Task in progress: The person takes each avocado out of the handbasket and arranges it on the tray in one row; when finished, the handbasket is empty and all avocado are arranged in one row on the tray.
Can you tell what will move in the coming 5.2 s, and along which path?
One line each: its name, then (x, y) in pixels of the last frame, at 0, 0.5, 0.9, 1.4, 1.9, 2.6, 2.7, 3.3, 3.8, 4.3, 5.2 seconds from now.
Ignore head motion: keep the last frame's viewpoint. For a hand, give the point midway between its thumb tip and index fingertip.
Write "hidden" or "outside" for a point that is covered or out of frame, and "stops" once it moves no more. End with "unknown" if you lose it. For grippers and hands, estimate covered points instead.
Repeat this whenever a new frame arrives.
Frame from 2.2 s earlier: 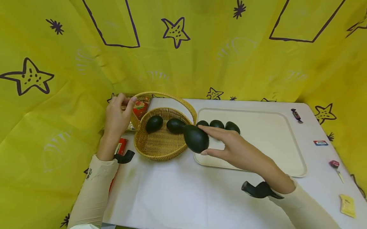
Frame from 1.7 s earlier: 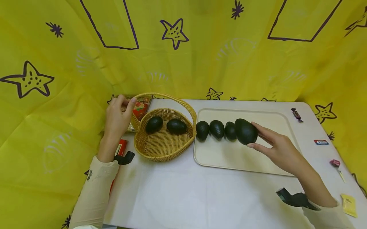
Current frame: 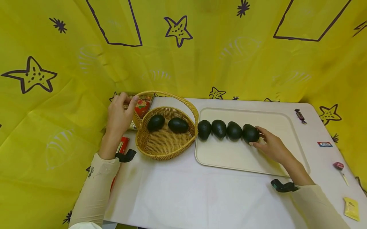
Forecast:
dark green avocado: (178, 125) (178, 125) (178, 125) (178, 125) (178, 125) (178, 125) (178, 125) (182, 122) (175, 125) (168, 128) (167, 128)
right hand: (256, 135) (256, 132) (240, 128) (194, 142) (168, 133) (172, 122) (173, 123) (170, 125) (170, 124) (174, 127) (169, 129)

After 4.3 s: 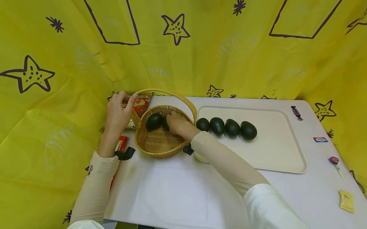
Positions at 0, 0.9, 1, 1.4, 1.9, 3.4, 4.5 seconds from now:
dark green avocado: (167, 123) (165, 122) (165, 122) (165, 125) (176, 133) (270, 130) (265, 131)
right hand: (172, 125) (168, 128) (167, 128) (164, 125) (177, 132) (275, 130) (270, 132)

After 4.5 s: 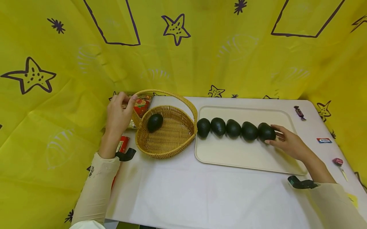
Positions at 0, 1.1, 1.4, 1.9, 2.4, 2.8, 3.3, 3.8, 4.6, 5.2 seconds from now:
dark green avocado: (155, 122) (155, 122) (155, 122) (155, 122) (155, 122) (155, 122) (151, 124) (153, 123) (153, 127) (151, 128)
right hand: (272, 133) (273, 129) (259, 125) (210, 136) (168, 141) (158, 129) (154, 121) (158, 119) (159, 130) (155, 131)

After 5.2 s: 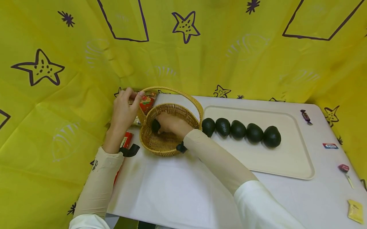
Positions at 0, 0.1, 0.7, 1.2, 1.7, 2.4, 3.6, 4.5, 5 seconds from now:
dark green avocado: (156, 126) (156, 126) (156, 122) (158, 119) (166, 123) (200, 140) (297, 137) (290, 138) (290, 137)
right hand: (159, 128) (159, 128) (157, 122) (160, 118) (169, 123) (207, 141) (303, 138) (295, 138) (296, 137)

